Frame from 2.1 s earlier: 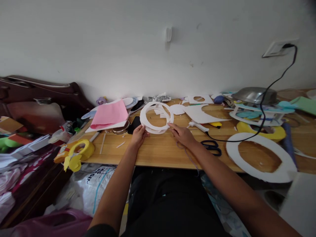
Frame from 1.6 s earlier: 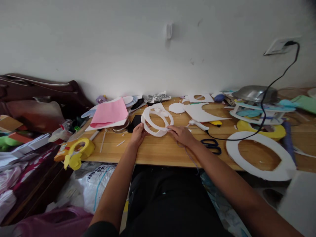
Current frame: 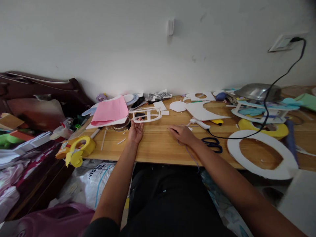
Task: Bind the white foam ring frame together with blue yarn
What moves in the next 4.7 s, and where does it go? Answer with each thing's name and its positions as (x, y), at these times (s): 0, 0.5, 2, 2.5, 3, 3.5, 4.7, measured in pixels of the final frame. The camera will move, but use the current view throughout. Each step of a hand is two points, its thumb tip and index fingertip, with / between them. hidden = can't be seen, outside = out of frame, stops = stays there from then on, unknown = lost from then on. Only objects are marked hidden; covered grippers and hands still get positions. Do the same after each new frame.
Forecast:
white foam double-ring frame: (145, 115) (153, 120) (157, 122) (157, 122) (163, 112) (164, 113) (163, 117)
left hand: (132, 119)/(137, 118) (144, 122)/(145, 123) (148, 125)/(149, 125) (148, 124)/(149, 125) (145, 121)/(145, 123) (145, 124)/(147, 118) (148, 125)/(149, 120)
right hand: (169, 131)/(168, 128) (166, 131)/(170, 115) (168, 132)/(168, 118) (168, 132)/(170, 119) (171, 127)/(179, 115) (178, 118)/(181, 110) (178, 118)/(176, 115)

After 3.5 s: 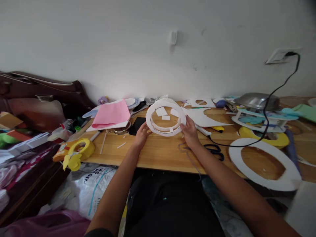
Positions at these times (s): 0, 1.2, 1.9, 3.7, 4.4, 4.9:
white foam double-ring frame: (166, 118) (166, 122) (159, 116) (182, 135) (178, 130) (164, 119)
blue yarn strand: (190, 158) (190, 158) (190, 158) (198, 168) stops
left hand: (147, 128)/(149, 122) (150, 130)/(151, 124) (146, 127)/(145, 121) (166, 147)/(165, 135) (163, 140)/(160, 130) (157, 133)/(149, 122)
right hand: (181, 124)/(183, 116) (180, 124)/(178, 120) (184, 123)/(183, 120) (168, 136)/(167, 129) (175, 133)/(169, 123) (174, 132)/(170, 122)

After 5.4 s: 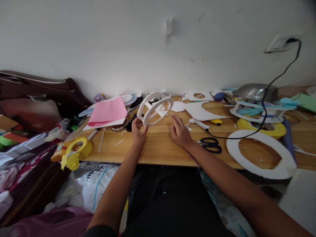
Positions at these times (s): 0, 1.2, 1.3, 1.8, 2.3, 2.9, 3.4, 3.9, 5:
white foam double-ring frame: (155, 109) (136, 107) (137, 107) (153, 110) (153, 111) (148, 109) (158, 118) (156, 123) (156, 123)
blue yarn strand: (195, 161) (186, 151) (186, 151) (186, 151) (186, 151) (186, 151) (181, 145) hidden (158, 163)
left hand: (148, 125)/(140, 118) (135, 120)/(128, 119) (135, 120)/(128, 119) (146, 125)/(138, 118) (147, 126)/(139, 118) (144, 124)/(135, 117) (148, 130)/(148, 119) (159, 140)/(159, 126) (156, 160)/(156, 149)

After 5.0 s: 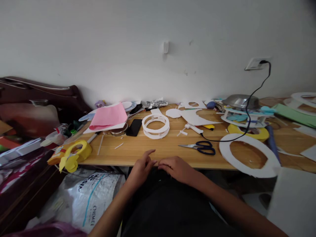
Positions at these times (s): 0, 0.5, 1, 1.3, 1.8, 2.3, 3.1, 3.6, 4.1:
blue yarn strand: (157, 165) (179, 161) (178, 164) (179, 165) (179, 165) (179, 164) (179, 157) stops
left hand: (154, 160)/(155, 151) (151, 132)/(152, 133) (152, 131)/(152, 131) (152, 132)/(151, 131) (152, 132)/(150, 133) (149, 136)/(146, 135) (157, 143)/(159, 136) (156, 141)/(158, 139) (156, 141)/(158, 141)
right hand: (161, 163)/(160, 168) (177, 139)/(175, 139) (174, 143)/(170, 143) (172, 145)/(171, 145) (173, 145)/(171, 145) (171, 142)/(172, 140) (162, 134)/(163, 134) (162, 137)/(161, 137) (162, 138)/(161, 140)

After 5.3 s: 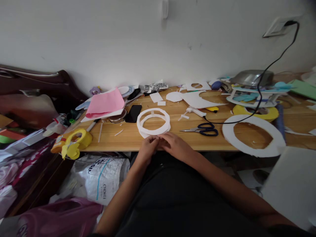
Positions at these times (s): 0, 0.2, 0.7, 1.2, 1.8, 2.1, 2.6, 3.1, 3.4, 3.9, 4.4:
white foam double-ring frame: (154, 123) (154, 123) (154, 124) (155, 122) (159, 125) (159, 126) (160, 126) (160, 126) (160, 126) (160, 126) (159, 124)
left hand: (159, 138)/(161, 140) (159, 143)/(162, 143) (153, 140)/(154, 133) (155, 135)/(159, 133) (157, 139)/(160, 140) (157, 139)/(160, 137) (157, 140)/(159, 139) (156, 140)/(158, 139) (155, 140)/(155, 140) (158, 141)/(160, 139) (158, 140)/(159, 139)
right hand: (162, 143)/(157, 137) (164, 143)/(158, 142) (164, 133)/(166, 134) (163, 129)/(164, 129) (160, 134)/(162, 136) (161, 133)/(163, 137) (162, 135)/(164, 140) (162, 139)/(162, 140) (163, 142)/(162, 138) (168, 144)/(165, 143) (167, 141)/(164, 140)

